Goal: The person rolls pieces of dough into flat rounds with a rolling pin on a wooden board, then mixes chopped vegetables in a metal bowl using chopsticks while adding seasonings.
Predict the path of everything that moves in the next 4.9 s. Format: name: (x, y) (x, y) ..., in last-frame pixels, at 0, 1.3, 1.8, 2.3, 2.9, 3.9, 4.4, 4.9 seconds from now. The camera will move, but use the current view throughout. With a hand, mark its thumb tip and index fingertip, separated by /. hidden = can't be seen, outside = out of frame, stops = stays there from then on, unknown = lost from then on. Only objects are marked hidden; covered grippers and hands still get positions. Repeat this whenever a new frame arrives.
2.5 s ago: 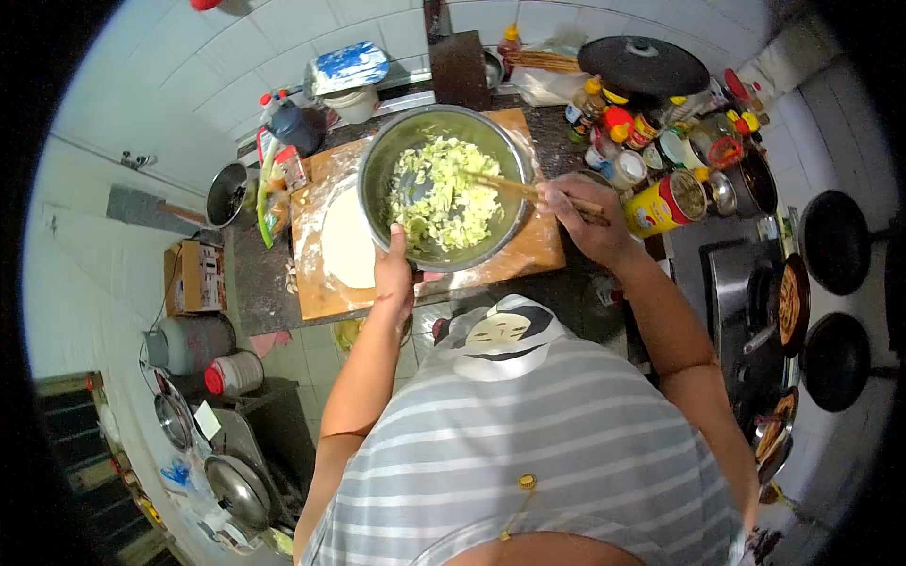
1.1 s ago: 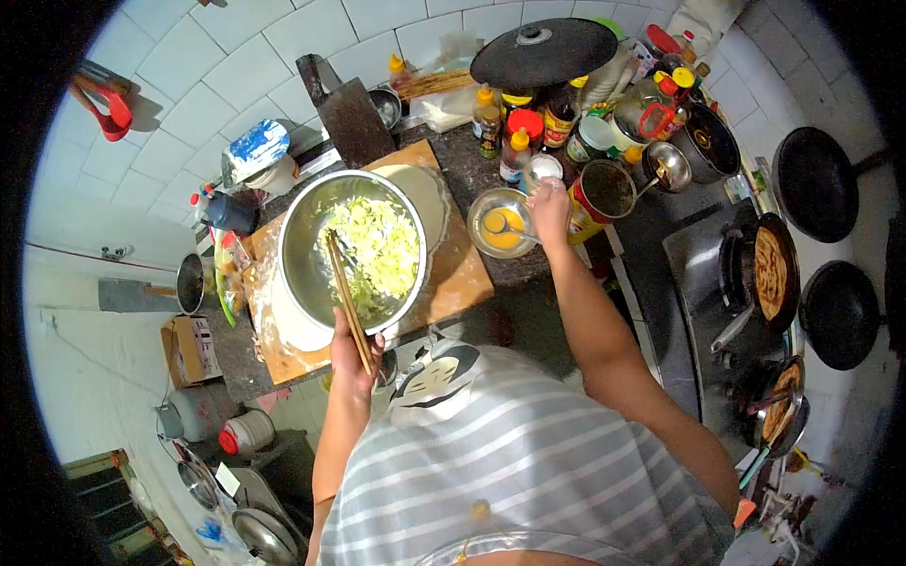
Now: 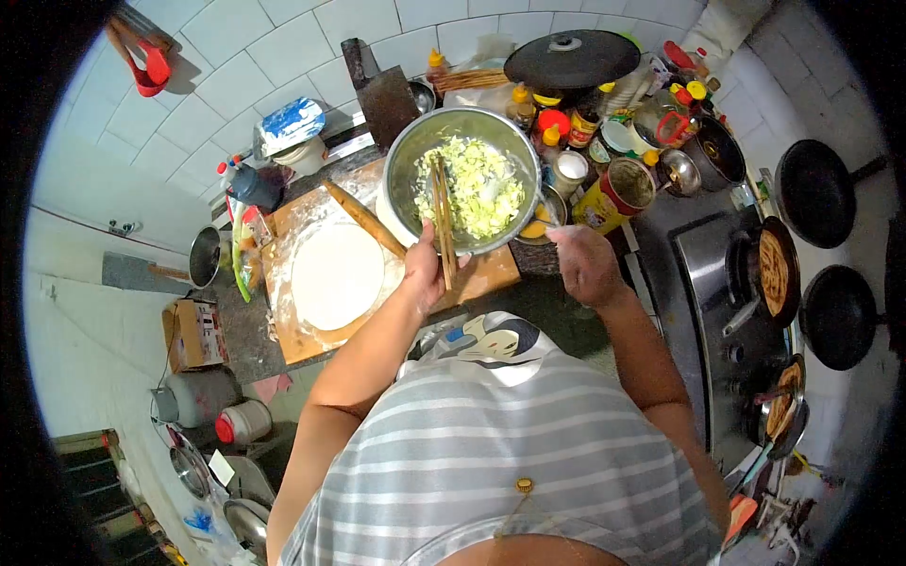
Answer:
metal mixing bowl of chopped vegetables: (462, 181) (473, 192) (477, 192) (473, 192) (486, 189) (481, 190) (485, 189) (490, 191)
pair of wooden chopsticks: (443, 224) (450, 236) (455, 234) (451, 234) (459, 229) (463, 232) (464, 230) (469, 226)
small metal spoon: (549, 211) (636, 181) (625, 183) (630, 180) (647, 189) (643, 190) (642, 191) (585, 170)
left hand: (424, 219)/(449, 228) (430, 232)/(453, 244) (433, 230)/(455, 245) (432, 231)/(454, 246) (442, 220)/(466, 236) (440, 226)/(455, 245) (445, 222)/(456, 240) (447, 217)/(459, 235)
right hand: (562, 249)/(556, 240) (672, 161)/(663, 171) (628, 185)/(627, 181) (639, 171)/(640, 172) (696, 187)/(688, 189) (609, 185)/(614, 182) (686, 181)/(678, 185) (648, 158)/(635, 164)

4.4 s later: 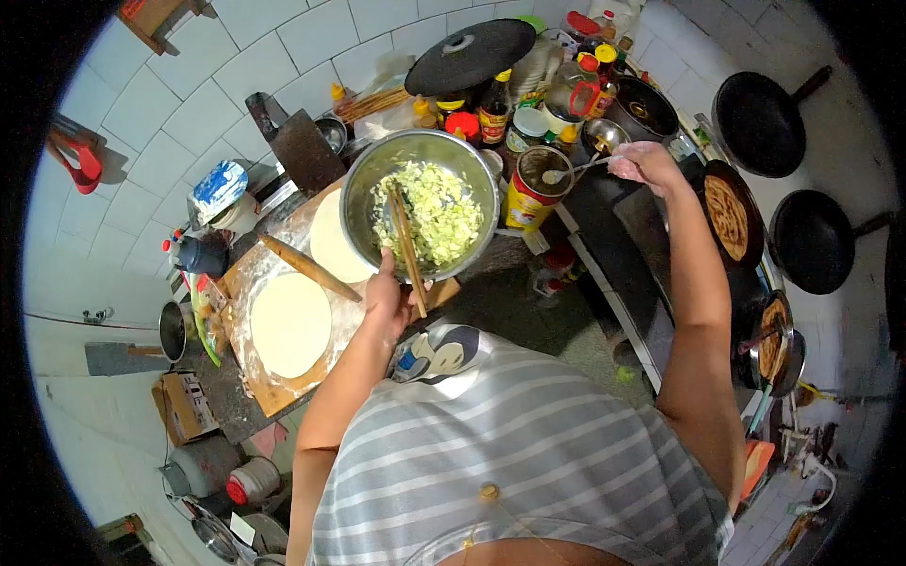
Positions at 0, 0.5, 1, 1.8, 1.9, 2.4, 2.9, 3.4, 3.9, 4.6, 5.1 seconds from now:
metal mixing bowl of chopped vegetables: (419, 205) (425, 206) (420, 205) (349, 295) (329, 312) (308, 303) stops
pair of wooden chopsticks: (408, 250) (412, 246) (410, 249) (373, 321) (352, 337) (326, 331) (334, 321) stops
small metal spoon: (578, 168) (513, 162) (555, 149) hidden hidden hidden hidden hidden hidden hidden hidden
clear seasoning packet with red top: (211, 293) (211, 293) (211, 293) (211, 293) (211, 293) (275, 179) (341, 264) (338, 276) (333, 282) (328, 278) (321, 283)
left hand: (386, 247)/(403, 262) (388, 243)/(405, 257) (386, 248)/(409, 262) (368, 333)/(380, 334) (345, 351)/(361, 349) (315, 344)/(341, 342) (322, 337)/(343, 332) (322, 337)/(337, 326) stops
right hand: (620, 147)/(613, 153) (573, 134)/(562, 143) (620, 141)/(605, 139) (399, 178)/(390, 176) (308, 203)/(311, 206) (295, 179)/(296, 188) (347, 251)/(350, 273) (354, 267)/(358, 275) (355, 269)/(357, 275) (348, 268)/(352, 278) (338, 277)/(339, 286)

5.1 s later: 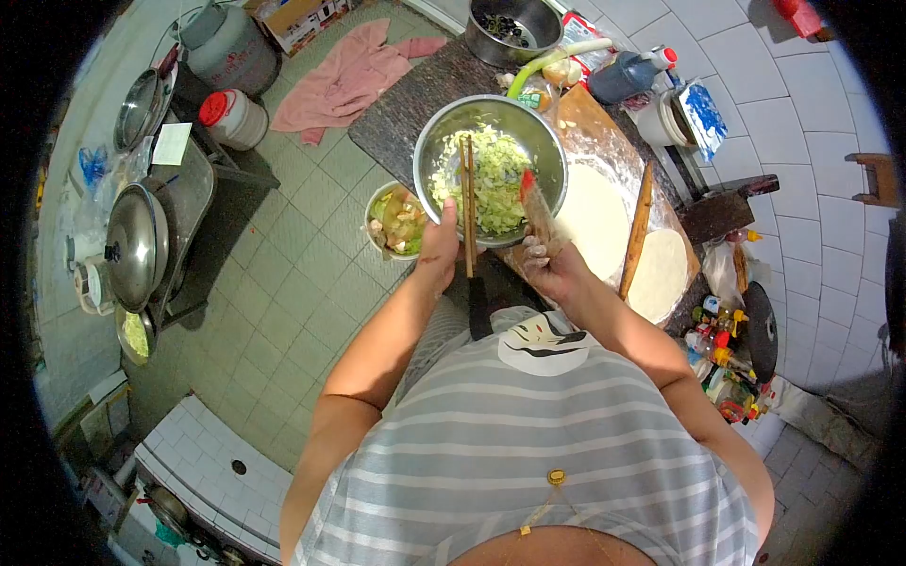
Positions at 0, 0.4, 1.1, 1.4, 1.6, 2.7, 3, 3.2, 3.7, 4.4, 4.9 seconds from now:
metal mixing bowl of chopped vegetables: (490, 171) (491, 170) (481, 164) (517, 134) (545, 141) (651, 209) (647, 214) (654, 221) (653, 225) (648, 230) (657, 253)
pair of wooden chopsticks: (469, 205) (469, 204) (459, 201) (491, 168) (531, 175) (692, 285) (681, 298) (699, 296) (691, 303) (707, 341) (703, 331)
clear seasoning packet with red top: (538, 209) (539, 209) (607, 98) (602, 88) stops
left hand: (446, 200)/(457, 207) (448, 200)/(459, 205) (444, 199)/(447, 208) (465, 190)/(472, 194) (489, 195)/(497, 195) (602, 255)/(592, 228) (599, 260)/(592, 236) (604, 262)/(598, 244) (605, 266)/(599, 240) (600, 270)/(594, 250) (607, 277)/(599, 253)
right hand: (536, 217)/(525, 220) (539, 225)/(528, 227) (608, 108)/(615, 107) (511, 204)/(505, 185) (539, 215)/(542, 200) (692, 306)/(689, 295) (682, 309)/(677, 294) (700, 301)/(697, 287) (697, 317)/(692, 311) (708, 351)/(702, 345) (702, 343)/(697, 333)

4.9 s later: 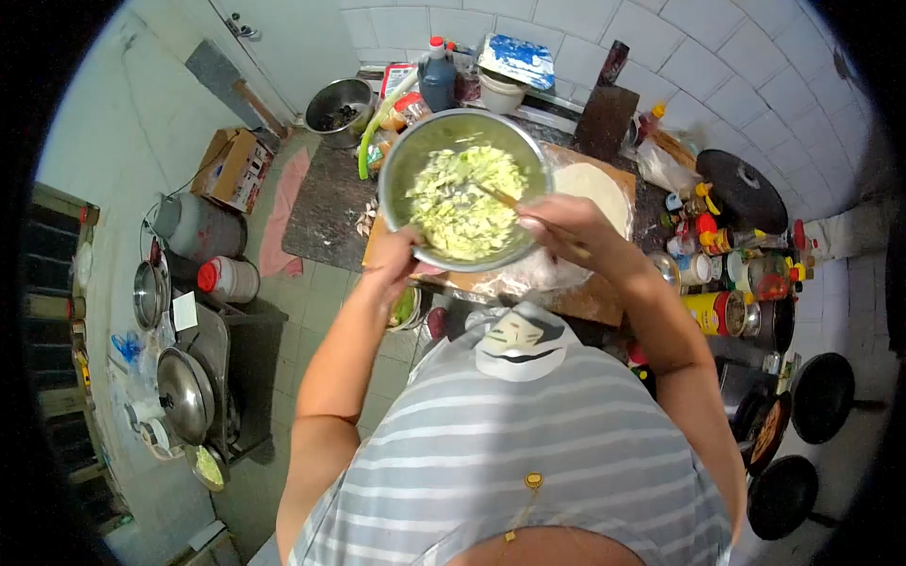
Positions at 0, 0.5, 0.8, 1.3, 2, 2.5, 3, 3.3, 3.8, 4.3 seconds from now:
metal mixing bowl of chopped vegetables: (466, 190) (455, 193) (465, 193) (444, 188) (472, 198) (449, 190) (452, 188) (470, 199) (456, 213) (371, 215)
pair of wooden chopsticks: (527, 214) (523, 230) (494, 249) (512, 243) (480, 189) (477, 263) (477, 234) (485, 200) (505, 134) (388, 216)
left hand: (422, 233)/(424, 222) (417, 234)/(417, 218) (420, 235)/(420, 222) (407, 233)/(410, 220) (425, 244)/(428, 229) (414, 235)/(414, 214) (412, 242)/(411, 220) (423, 244)/(426, 225) (392, 233)/(398, 219) (340, 251)/(353, 251)
right hand: (532, 224)/(525, 221) (519, 238)/(521, 242) (485, 251)/(491, 251) (504, 247)/(503, 242) (495, 208)/(493, 203) (483, 267)/(478, 259) (482, 250)/(474, 239) (475, 199)/(478, 202) (495, 125)/(497, 136) (388, 223)/(383, 217)

